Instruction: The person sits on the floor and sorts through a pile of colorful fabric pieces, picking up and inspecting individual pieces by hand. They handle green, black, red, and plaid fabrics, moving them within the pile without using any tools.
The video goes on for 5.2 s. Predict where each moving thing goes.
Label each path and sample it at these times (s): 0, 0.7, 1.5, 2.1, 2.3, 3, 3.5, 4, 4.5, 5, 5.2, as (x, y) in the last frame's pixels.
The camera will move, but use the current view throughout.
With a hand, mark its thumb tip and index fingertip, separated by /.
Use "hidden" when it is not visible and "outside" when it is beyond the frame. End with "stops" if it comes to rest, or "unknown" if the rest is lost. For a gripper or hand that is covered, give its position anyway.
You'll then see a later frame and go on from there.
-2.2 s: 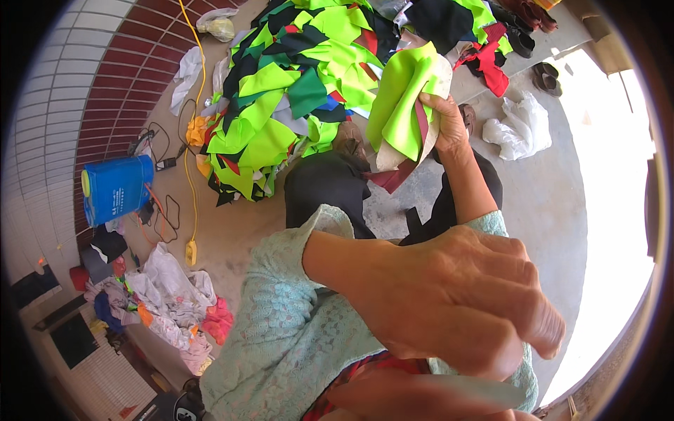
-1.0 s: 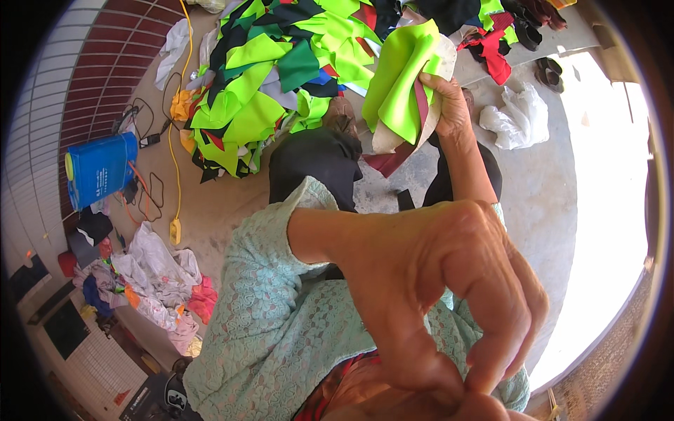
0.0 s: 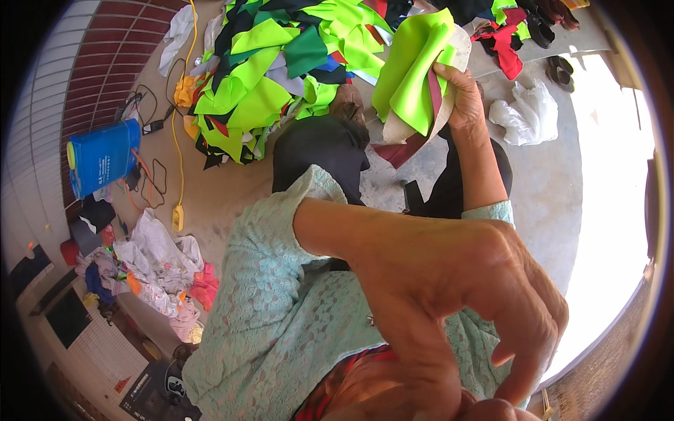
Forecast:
beige shoe insole: (445, 93) (448, 90) (452, 86) (455, 93) (454, 91) (454, 96) (447, 103) (418, 136) (415, 133) (414, 125) (412, 121)
maroon fabric strip: (419, 135) (417, 137) (407, 133) (430, 94) (403, 72) (285, 24) (262, 92) (262, 92) (262, 92) hidden hidden
neon green fabric piece: (396, 61) (393, 62) (427, 26) (442, 27) (419, 46) (431, 52) (419, 48) (396, 83) (387, 81) (381, 63) (372, 63)
neon green fabric piece: (415, 88) (417, 87) (440, 54) (449, 65) (443, 68) (457, 63) (448, 73) (448, 97) (440, 94) (440, 85) (439, 82)
left hand: outside/(487, 382) (500, 330)/(498, 309) (440, 81)/(423, 69) (437, 61)/(422, 61) (391, 9)/(391, 10) outside outside (431, 69)/(421, 34) (415, 62)/(407, 49) (393, 41)/(392, 36) (380, 29)/(382, 24)
right hand: (437, 66)/(431, 50) (440, 67)/(433, 49) (450, 60)/(443, 44) (453, 60)/(447, 44) (456, 55)/(449, 44) (473, 56)/(471, 46) (469, 56)/(457, 45) (472, 68)/(438, 55) (463, 65)/(431, 55) (458, 60)/(435, 48) (458, 58)/(437, 48)

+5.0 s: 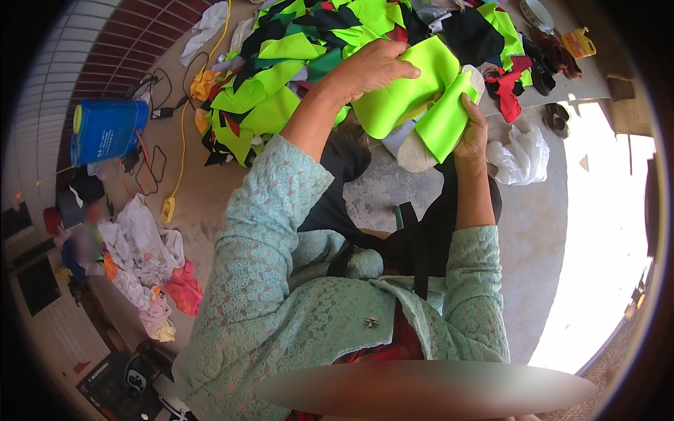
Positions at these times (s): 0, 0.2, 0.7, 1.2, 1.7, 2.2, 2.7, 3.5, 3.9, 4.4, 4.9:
beige shoe insole: (419, 151) (418, 147) (423, 134) (418, 129) (463, 94) (450, 94) (421, 131) (401, 144) (398, 146) (391, 147) (390, 143)
neon green fabric piece: (402, 91) (394, 89) (370, 60) (386, 93) (415, 74) (411, 61) (403, 53) (411, 84) (410, 84) (406, 90) (407, 97)
neon green fabric piece: (447, 118) (446, 116) (453, 111) (456, 113) (426, 134) (423, 132) (463, 112) (437, 114) stops
left hand: (417, 73)/(415, 69) (408, 61)/(409, 57) (379, 33)/(370, 34) (402, 66)/(385, 69) (411, 48)/(402, 42) (410, 45)/(410, 32) (401, 43)/(397, 36) (424, 73)/(413, 65) (425, 68)/(406, 58) (430, 74)/(404, 75) (441, 93)/(426, 87)
right hand: (466, 98)/(447, 85) (465, 96)/(448, 86) (476, 96)/(461, 84) (484, 100)/(467, 81) (452, 115)/(430, 92) (445, 113)/(427, 89) (486, 100)/(473, 83) (450, 99)/(449, 86) (447, 100)/(446, 86) (448, 99)/(444, 82) (457, 95)/(446, 83)

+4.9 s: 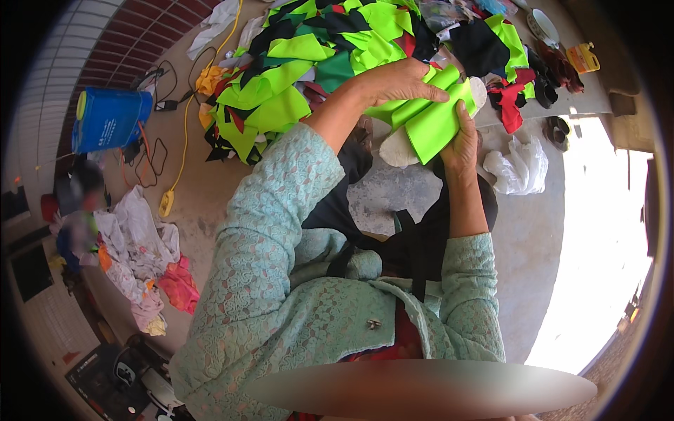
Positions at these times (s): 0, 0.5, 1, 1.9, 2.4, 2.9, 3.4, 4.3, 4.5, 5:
beige shoe insole: (401, 146) (410, 145) (439, 111) (463, 116) (481, 118) (450, 122) (455, 128) stops
neon green fabric piece: (415, 103) (445, 79) (361, 72) (363, 77) hidden hidden hidden hidden hidden hidden
neon green fabric piece: (438, 124) (452, 118) (385, 63) (385, 58) (332, 105) (332, 105) (332, 105) (332, 105) (320, 114) (270, 80)
light gray fabric piece: (396, 145) (396, 145) (396, 145) (396, 145) (396, 145) (389, 132) (383, 123) (336, 103) (343, 116) (290, 86)
left hand: (448, 102)/(434, 95) (441, 112)/(432, 94) (377, 57)/(375, 43) (368, 31)/(358, 9) (373, 38)/(364, 19) (415, 122)/(416, 101) (412, 158)/(416, 140) (395, 137)/(394, 121) (394, 150)/(396, 123) (390, 143)/(401, 119)
right hand: (463, 104)/(453, 92) (484, 106)/(461, 88) (481, 104)/(456, 87) (475, 113)/(472, 106) (485, 117)/(489, 114) (409, 139)/(406, 119) (402, 130)/(402, 122) (334, 107)/(341, 87) (333, 109)/(341, 101) (300, 64)/(312, 54)

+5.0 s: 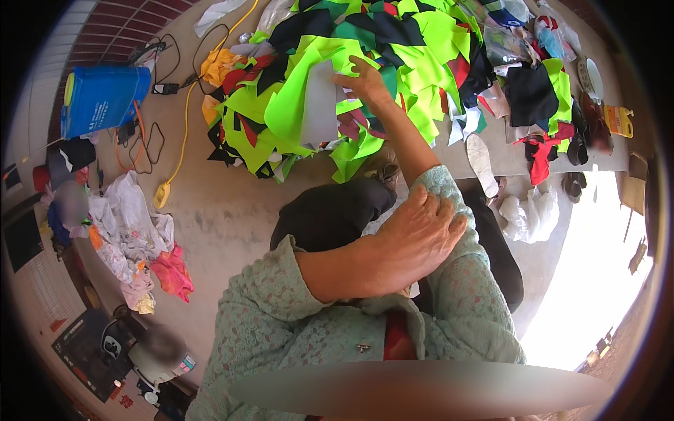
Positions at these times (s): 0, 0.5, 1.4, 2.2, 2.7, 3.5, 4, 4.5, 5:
neon green fabric piece: (297, 93) (306, 77) stops
large black fabric piece: (477, 74) (477, 74) (451, 53) (508, 74) (545, 215) (554, 228) (536, 205) (547, 191) (559, 236)
neon green triangular fabric piece: hidden hidden (468, 27) (504, 42) (572, 177) (524, 201) (501, 173) (504, 185) (524, 229)
left hand: (438, 241)/(457, 213) (419, 229)/(441, 196) (423, 224)/(443, 190) (470, 233)/(473, 207) (537, 250)/(547, 225) (546, 174)/(555, 183) (508, 116)/(533, 139) (496, 108)/(525, 128) (549, 206)/(544, 199)
right hand: (338, 77)/(352, 61) (460, 87)/(477, 83) (439, 81)/(448, 72) (532, 74)/(526, 59) (591, 242)/(590, 206) (520, 235)/(517, 202) (506, 230)/(503, 189) (520, 194)/(523, 177) (485, 214)/(534, 199)

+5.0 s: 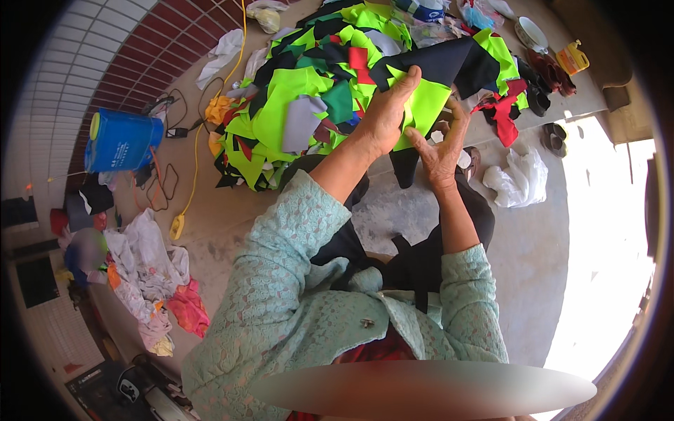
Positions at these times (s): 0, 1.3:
neon green triangular fabric piece: (421, 103) (439, 110)
right hand: (409, 127)/(445, 100) (458, 113)/(454, 104)

